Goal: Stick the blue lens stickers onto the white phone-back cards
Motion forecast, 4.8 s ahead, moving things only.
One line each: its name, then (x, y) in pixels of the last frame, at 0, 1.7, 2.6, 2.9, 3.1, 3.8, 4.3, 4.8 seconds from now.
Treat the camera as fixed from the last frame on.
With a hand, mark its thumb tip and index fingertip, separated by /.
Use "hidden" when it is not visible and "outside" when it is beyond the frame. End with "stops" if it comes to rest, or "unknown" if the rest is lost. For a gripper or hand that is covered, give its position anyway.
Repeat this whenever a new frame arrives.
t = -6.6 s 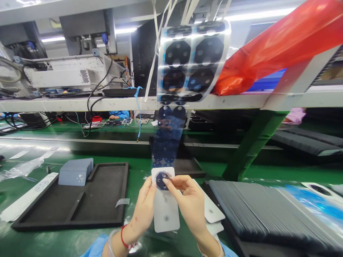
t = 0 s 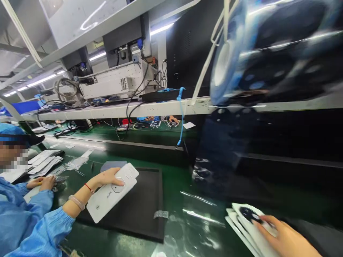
white phone-back card: (258, 231) outside stops
round blue lens sticker: (250, 215) (258, 217) stops
bunch of white phone-back cards: (111, 193) (138, 203) stops
white phone-back card: hidden (211, 208) (208, 213) (217, 208) (250, 231) (271, 250) (271, 254) (271, 255)
clear film strip of blue stickers: (222, 153) (230, 154) (221, 152) (229, 147) stops
left hand: (123, 184)/(123, 176) (208, 174)/(210, 181) (207, 175)/(211, 184) (210, 179)/(211, 180) (227, 189)/(232, 194) (240, 202)/(244, 195) (244, 204)/(245, 196) (247, 206)/(243, 198)
right hand: (257, 215)/(259, 222) (249, 202)/(242, 183) (265, 217)/(245, 215) (256, 210)/(253, 207) (250, 208)/(246, 204) (258, 211)/(257, 211) stops

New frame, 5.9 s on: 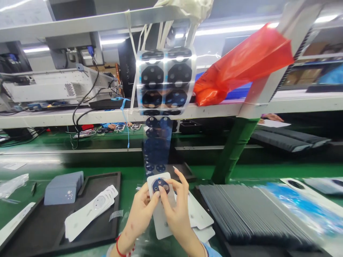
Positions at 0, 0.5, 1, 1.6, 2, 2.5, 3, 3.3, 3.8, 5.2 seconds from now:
white phone-back card: (162, 206) (167, 200) (167, 189) (167, 182) (164, 182) (165, 181) (184, 201) (179, 198) (179, 198) hidden
round blue lens sticker: (160, 187) (165, 185) (165, 177) (163, 174) (160, 175) (171, 174) (181, 192) (179, 190) (176, 186) (176, 186)
white phone-back card: hidden hidden hidden hidden hidden hidden (96, 208) (108, 198) (136, 198) (147, 208)
round blue lens sticker: hidden hidden hidden hidden hidden hidden hidden hidden (157, 176) (166, 187)
left hand: (162, 189)/(163, 179) (171, 196)/(165, 187) (163, 192)/(165, 186) (159, 185)/(155, 183) (156, 183)/(151, 186) (120, 187)/(115, 179) (106, 195)/(101, 194) (120, 185)/(115, 177) (138, 180)/(146, 176) (148, 180)/(146, 182)
right hand: (163, 188)/(165, 180) (168, 180)/(165, 185) (165, 181)/(163, 186) (165, 180)/(162, 173) (151, 203)/(165, 168) (170, 190)/(182, 167) (182, 195)/(186, 180) (167, 181)/(176, 163) (159, 179)/(159, 167) (167, 185)/(172, 184)

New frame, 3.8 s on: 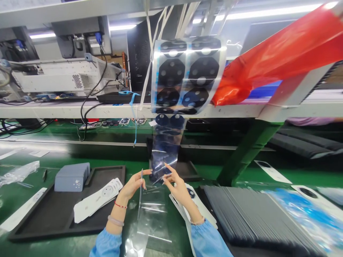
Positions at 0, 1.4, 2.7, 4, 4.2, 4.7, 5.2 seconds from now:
white phone-back card: (141, 194) (153, 205) (173, 213) stops
round blue lens sticker: (162, 173) (173, 187) (168, 193) stops
left hand: (144, 177)/(151, 173) (155, 179)/(152, 179) (161, 190)/(168, 182) stops
right hand: (164, 177)/(164, 164) (175, 186)/(180, 185) (169, 191)/(176, 195) stops

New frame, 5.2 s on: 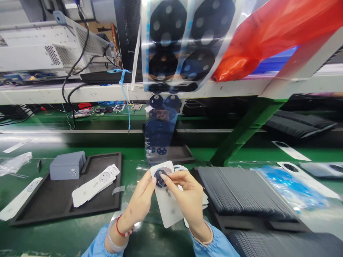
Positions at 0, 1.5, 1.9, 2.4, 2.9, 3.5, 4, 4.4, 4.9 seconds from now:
white phone-back card: (168, 194) (167, 193) (162, 186) (166, 188) (172, 197) (169, 191) (187, 189) (193, 202) (193, 202)
round blue lens sticker: (162, 177) (162, 176) (159, 173) (158, 172) (162, 175) (176, 168) (183, 177) hidden hidden
white phone-back card: hidden hidden hidden hidden hidden hidden (100, 182) (100, 180) (136, 180)
round blue lens sticker: hidden hidden hidden hidden hidden (161, 152) (161, 152) (161, 152) (152, 160)
left hand: (157, 175)/(163, 167) (157, 176)/(163, 167) (155, 173)/(159, 170) (159, 173)/(154, 165) (168, 180)/(162, 169) (138, 177)/(138, 168) (109, 176)/(106, 174) (110, 174)/(105, 170) (136, 168)/(145, 157)
right hand: (163, 175)/(169, 178) (164, 175)/(170, 178) (163, 179)/(164, 174) (158, 177)/(162, 161) (168, 165)/(162, 174) (176, 161)/(176, 165) (182, 165)/(185, 161) (158, 156)/(166, 141) (159, 163)/(155, 164)

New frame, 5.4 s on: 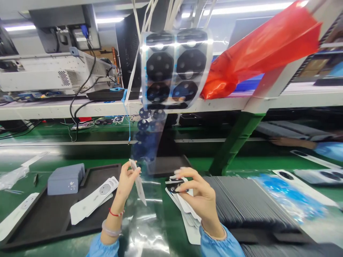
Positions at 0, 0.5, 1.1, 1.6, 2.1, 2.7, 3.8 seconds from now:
white phone-back card: (138, 183) (159, 195) (163, 193) (163, 195) (162, 195) (162, 195) (157, 183)
round blue lens sticker: (175, 186) (163, 177) (158, 180) (158, 180) (158, 180) (158, 180) (160, 179)
left hand: (139, 167)/(135, 162) (154, 173)/(152, 175) (150, 179)/(151, 176) (151, 179)/(151, 177) (150, 179)/(151, 177) (151, 179)/(151, 177) (156, 184)/(153, 176)
right hand: (174, 183)/(174, 188) (163, 179)/(166, 169) (158, 180)/(162, 183) (158, 182)/(161, 184) (158, 183)/(161, 184) (158, 182)/(161, 184) (157, 183)/(171, 166)

